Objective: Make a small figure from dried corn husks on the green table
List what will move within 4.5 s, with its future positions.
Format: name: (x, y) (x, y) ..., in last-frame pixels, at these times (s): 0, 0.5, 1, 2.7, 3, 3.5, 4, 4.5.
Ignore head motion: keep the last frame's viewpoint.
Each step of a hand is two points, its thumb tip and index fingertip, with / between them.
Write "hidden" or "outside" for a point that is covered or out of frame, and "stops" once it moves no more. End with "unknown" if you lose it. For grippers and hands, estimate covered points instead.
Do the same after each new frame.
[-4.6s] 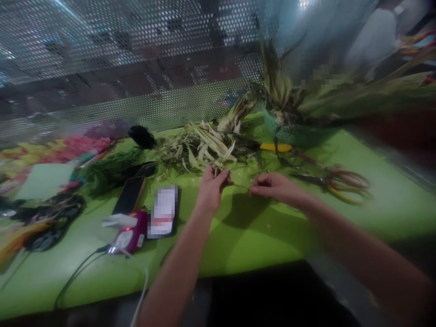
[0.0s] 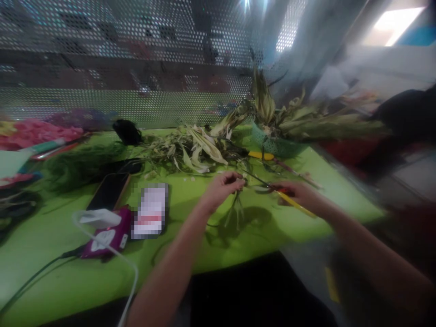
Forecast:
yellow-handled scissors: (279, 193) (278, 189) (269, 191) (271, 200) (264, 198) (263, 196) (264, 196) (273, 197)
small tied corn husk figure: (240, 189) (236, 176) (240, 179) (225, 168) (226, 166) (227, 166) (228, 165) (224, 167)
left hand: (245, 182)/(243, 181) (233, 171)/(227, 173) (241, 175)/(231, 174) (223, 166)/(216, 166) (226, 167)/(218, 166) (229, 169)/(219, 166) stops
right hand: (274, 202)/(266, 191) (273, 199)/(265, 185) (262, 197)/(255, 187) (268, 208)/(261, 204) (260, 205)/(254, 203) (260, 202)/(254, 202) (259, 202)/(255, 204) (267, 202)/(267, 199)

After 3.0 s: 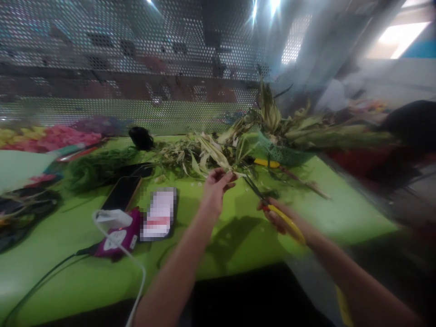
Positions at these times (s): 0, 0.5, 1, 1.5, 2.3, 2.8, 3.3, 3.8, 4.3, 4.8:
yellow-handled scissors: (270, 205) (270, 203) (271, 203) (279, 205) (271, 198) (271, 199) (272, 199) (272, 200) (272, 199) (280, 195)
small tied corn husk figure: (233, 173) (234, 172) (235, 172) (231, 173) (243, 180) (244, 182) (244, 183) (244, 183) (245, 183) (237, 176)
left hand: (234, 174)/(225, 172) (236, 175)/(226, 172) (236, 175)/(226, 172) (233, 174)/(227, 170) (243, 181)/(238, 177) (245, 184)/(240, 178) (246, 185)/(241, 179) (246, 183)/(240, 178) (247, 185)/(242, 180) (237, 177)/(231, 173)
right hand: (267, 212)/(260, 210) (267, 209)/(260, 209) (266, 209)/(261, 211) (273, 209)/(273, 206) (266, 204)/(261, 201) (267, 205)/(265, 206) (266, 203)/(268, 206) (269, 207)/(262, 203) (268, 206)/(263, 203) (278, 200)/(271, 200)

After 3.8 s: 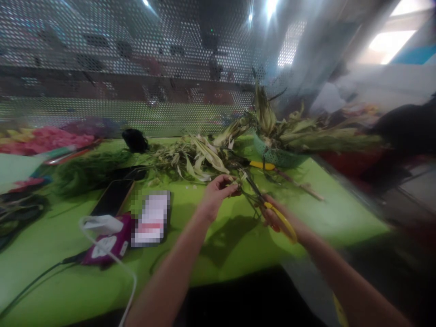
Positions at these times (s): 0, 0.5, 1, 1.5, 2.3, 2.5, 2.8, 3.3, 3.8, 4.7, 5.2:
yellow-handled scissors: (266, 203) (266, 202) (274, 199) (274, 210) (293, 191) (294, 193) (295, 198) stops
small tied corn husk figure: (238, 186) (239, 186) (232, 180) (220, 175) (223, 175) (228, 177) (234, 181) (239, 181) (240, 181) (238, 183) (241, 184)
left hand: (240, 187)/(235, 181) (241, 188)/(237, 183) (231, 181)/(225, 177) (219, 175)/(210, 173) (226, 177)/(220, 171) (230, 179)/(227, 171) (236, 185)/(231, 172) (240, 190)/(238, 185) (240, 189)/(239, 184) (240, 190)/(238, 187) (242, 194)/(240, 192)
right hand: (263, 211)/(257, 207) (262, 210)/(257, 207) (272, 203)/(265, 203) (270, 219)/(266, 217) (293, 200)/(294, 193) unknown

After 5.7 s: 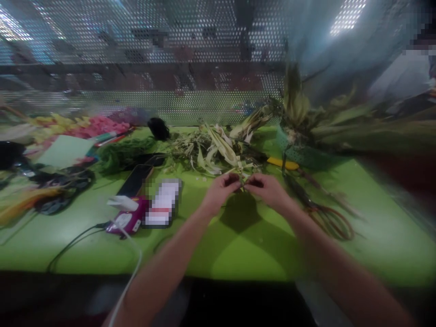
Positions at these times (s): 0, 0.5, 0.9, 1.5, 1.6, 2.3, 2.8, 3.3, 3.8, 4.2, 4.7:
small tied corn husk figure: (242, 182) (241, 180) (240, 180) (238, 181) (238, 181) (238, 180) (235, 176) (212, 171) (177, 132) (178, 136) hidden
left hand: (242, 183)/(241, 179) (242, 183)/(240, 180) (239, 184)/(239, 184) (239, 179)/(239, 179) (239, 179)/(238, 180) (240, 182)/(239, 181) (236, 177)/(236, 175) (204, 158)/(204, 156) (175, 121)/(173, 121) (182, 128)/(177, 127) unknown
right hand: (245, 187)/(247, 188) (244, 186)/(247, 185) (245, 187)/(248, 188) (243, 189)/(243, 192) (243, 188)/(244, 191) (246, 189)/(246, 188) (246, 187)/(247, 183) (245, 196)/(242, 195) (245, 192)/(241, 192) (245, 192)/(243, 193) (245, 193)/(242, 196)

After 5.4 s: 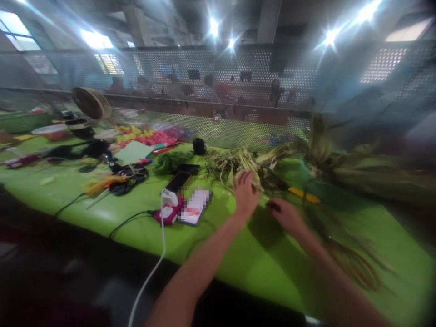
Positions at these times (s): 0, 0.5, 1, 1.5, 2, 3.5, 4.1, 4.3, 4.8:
large pale dried corn husk: (249, 170) (251, 169) (250, 170) (259, 164) (278, 169) (249, 176) (258, 190) (261, 192) (265, 207)
left hand: (254, 186)/(256, 172) (252, 189)/(253, 183) (256, 188)/(252, 183) (260, 186)/(256, 185) (267, 193)/(264, 191) (257, 183)/(253, 181) (265, 199)/(271, 189) (263, 192)/(265, 192) (273, 195)/(269, 197)
right hand: (273, 210)/(267, 207) (261, 188)/(261, 183) (258, 185)/(259, 183) (263, 185)/(265, 185) (277, 184)/(278, 183) (269, 191)/(268, 192) (278, 195)/(272, 189) (277, 188)/(280, 179) (290, 181)/(281, 176)

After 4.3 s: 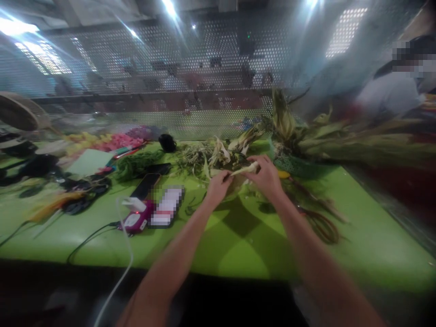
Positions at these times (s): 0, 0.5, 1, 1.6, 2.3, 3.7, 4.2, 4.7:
yellow-handled scissors: (310, 215) (310, 215) (310, 215) (310, 215) (310, 215) (302, 213) (307, 220) (334, 225)
large pale dried corn husk: (234, 178) (237, 192) (233, 196) (229, 194) (225, 191) (230, 196) (230, 201) (233, 202)
left hand: (233, 178)/(235, 178) (239, 179)/(238, 182) (241, 182)/(241, 174) (234, 175)/(235, 175) (231, 171)/(231, 174) (241, 184)/(240, 181) (244, 185)/(244, 181) (247, 188)/(247, 186)
right hand: (244, 171)/(247, 161) (251, 161)/(245, 159) (243, 167)/(245, 157) (243, 175)/(244, 171) (239, 171)/(243, 179) (322, 230)/(312, 212) (316, 235)/(314, 217) (336, 242)/(327, 217)

